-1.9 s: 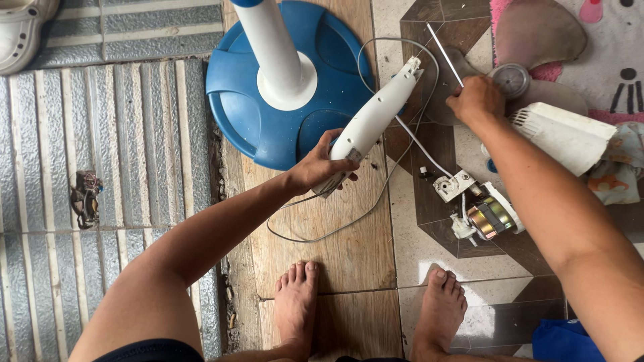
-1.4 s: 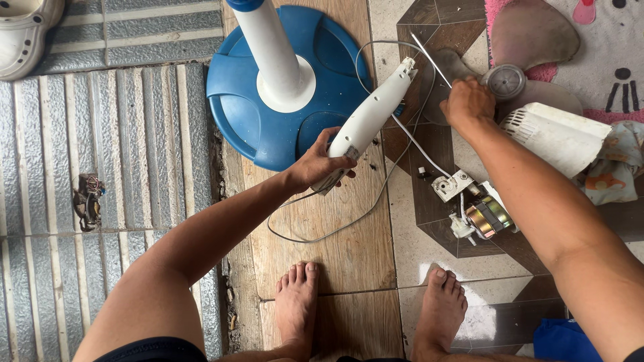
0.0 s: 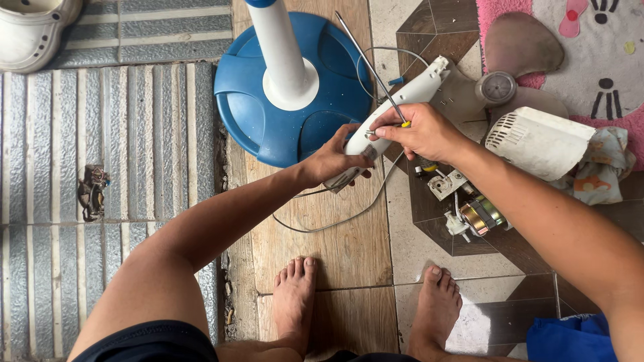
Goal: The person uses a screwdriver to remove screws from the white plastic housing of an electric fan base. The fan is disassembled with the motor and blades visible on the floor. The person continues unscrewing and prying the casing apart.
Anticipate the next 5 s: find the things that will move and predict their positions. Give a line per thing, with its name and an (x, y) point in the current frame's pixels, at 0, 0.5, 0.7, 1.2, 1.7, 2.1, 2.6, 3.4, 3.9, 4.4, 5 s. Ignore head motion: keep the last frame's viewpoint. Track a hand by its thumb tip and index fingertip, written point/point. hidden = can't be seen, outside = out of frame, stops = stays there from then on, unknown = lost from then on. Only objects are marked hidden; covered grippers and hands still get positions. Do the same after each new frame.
white plastic fan neck housing: (387, 117) (368, 114) (361, 112) (366, 105) (375, 106) (387, 113) (384, 122) (364, 106) stops
long screwdriver with black and yellow handle: (390, 101) (421, 118) (443, 105) (443, 70) (416, 90) (372, 102) (393, 101) (412, 155) (417, 153) (429, 167) (430, 163)
left hand: (369, 165)/(361, 128) (353, 160)/(344, 120) (348, 157)/(338, 117) (352, 150)/(340, 116) (361, 149)/(353, 116) (369, 162)/(362, 126) (368, 166)/(361, 127) (353, 141)/(344, 114) (352, 141)/(337, 114) (355, 145)/(333, 108) (352, 138)/(336, 110)
right hand: (380, 130)/(374, 128) (409, 139)/(408, 136) (426, 126)/(431, 125) (438, 91)/(444, 86) (394, 106)/(393, 101) (372, 136)/(373, 126) (389, 127)/(390, 94) (440, 180)/(418, 147) (439, 167)/(456, 156) (446, 170)/(460, 168) (450, 179)/(462, 169)

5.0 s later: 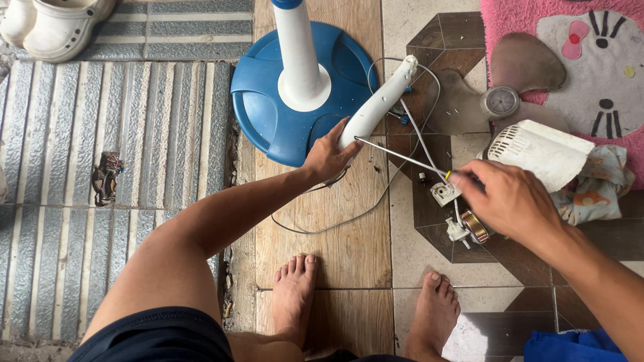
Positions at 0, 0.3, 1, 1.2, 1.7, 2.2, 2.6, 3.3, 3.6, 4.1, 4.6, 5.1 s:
long screwdriver with black and yellow handle: (436, 170) (432, 172) (429, 166) (435, 164) (431, 157) (432, 159) (431, 160) (430, 158) (428, 161) (426, 162) stops
left hand: (361, 143)/(347, 117) (364, 144)/(347, 117) (353, 134)/(347, 121) (357, 131)/(350, 118) stops
right hand: (454, 186)/(466, 177) (453, 189)/(468, 170) (446, 187)/(461, 163) (463, 169)/(475, 170) (449, 180)/(466, 153) (462, 165)/(474, 167) (463, 165)/(474, 161) (462, 170)/(475, 161) (459, 169)/(469, 163) (445, 177)/(464, 158) (455, 174)/(462, 165) (446, 176)/(461, 163)

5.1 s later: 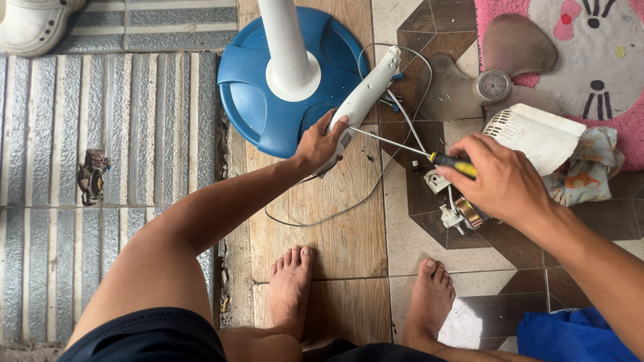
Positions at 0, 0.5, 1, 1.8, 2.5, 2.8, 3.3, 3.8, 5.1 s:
white plastic fan neck housing: (359, 105) (358, 103) (361, 104) (358, 100) (359, 104) (358, 105) (352, 104) (359, 111) (388, 115)
long screwdriver with black and yellow handle: (419, 152) (418, 157) (420, 162) (416, 162) (416, 158) (409, 164) (419, 157) (452, 80) (359, 131)
left hand: (347, 119)/(334, 110) (346, 118)/(334, 110) (347, 121)/(334, 110) (344, 119)/(332, 107) (347, 120)/(334, 108) (345, 120)/(333, 109) (339, 121)/(327, 113) (346, 141)/(336, 126) (354, 121)/(372, 126)
right hand: (442, 165)/(457, 150) (443, 157)/(438, 165) (433, 165)/(434, 167) (432, 168)/(427, 174) (430, 174)/(427, 152) (426, 187)/(421, 161) (432, 171)/(424, 157) (443, 99)/(449, 94) (350, 154)/(349, 147)

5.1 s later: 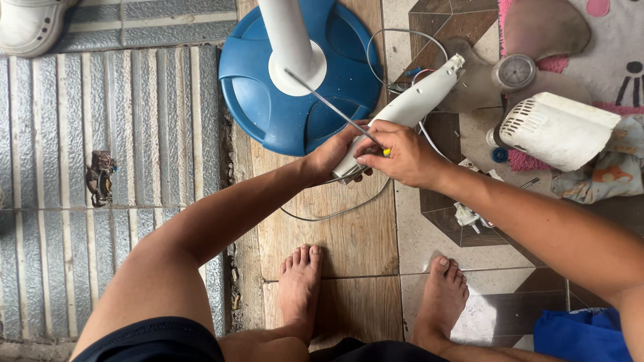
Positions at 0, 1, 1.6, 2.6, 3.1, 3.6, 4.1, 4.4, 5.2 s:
white plastic fan neck housing: (401, 115) (400, 120) (378, 110) (372, 109) (372, 102) (371, 100) (370, 102) (369, 102) (379, 98)
long screwdriver with black and yellow handle: (368, 135) (384, 115) (433, 178) (443, 169) (446, 155) (451, 152) (452, 157) (440, 170) (463, 174)
left hand: (364, 123)/(383, 126) (364, 130)/(377, 128) (349, 110)/(355, 119) (354, 117)/(346, 112) (352, 114)/(343, 111) (354, 113)/(345, 111) (363, 122)/(340, 112) (361, 122)/(340, 110) (354, 113)/(353, 106)
right hand: (359, 160)/(358, 151) (386, 152)/(389, 112) (459, 209)/(437, 171) (470, 203)/(488, 161) (482, 164)/(498, 143) (499, 154)/(526, 111) (495, 179)/(509, 143) (475, 199)/(496, 161) (484, 202)/(509, 155)

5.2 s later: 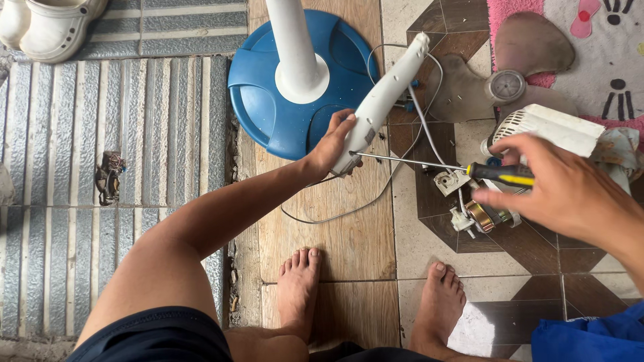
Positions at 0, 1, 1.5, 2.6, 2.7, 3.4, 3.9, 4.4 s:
long screwdriver with black and yellow handle: (453, 167) (449, 172) (446, 173) (448, 154) (453, 153) (440, 177) (440, 178) (440, 185)
left hand: (353, 117)/(353, 112) (354, 116)/(352, 114) (353, 117)/(349, 115) (349, 115)/(349, 116) (356, 120)/(348, 118) (356, 160)/(344, 113) stops
right hand: (473, 192)/(496, 149) (503, 179)/(513, 174) (498, 193)/(504, 176) (497, 184)/(527, 143) (498, 172)/(523, 138) (476, 202)/(494, 177) (475, 192)/(489, 184) (458, 200)/(463, 181)

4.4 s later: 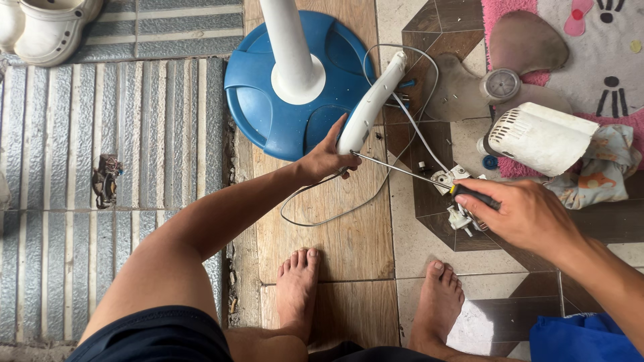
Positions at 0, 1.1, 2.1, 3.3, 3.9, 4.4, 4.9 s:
long screwdriver with black and yellow handle: (440, 185) (430, 175) (387, 126) (404, 125) (403, 128) (402, 133) (399, 139)
left hand: (358, 164)/(343, 115) (352, 158)/(338, 123) (347, 137)/(334, 112) (346, 133)/(336, 127) (348, 139)/(339, 133) stops
right hand: (458, 199)/(463, 180) (460, 197)/(465, 173) (409, 140)/(419, 126) (422, 128)/(442, 119) (418, 135)/(437, 123) (431, 150)/(432, 127) (432, 154)/(425, 140)

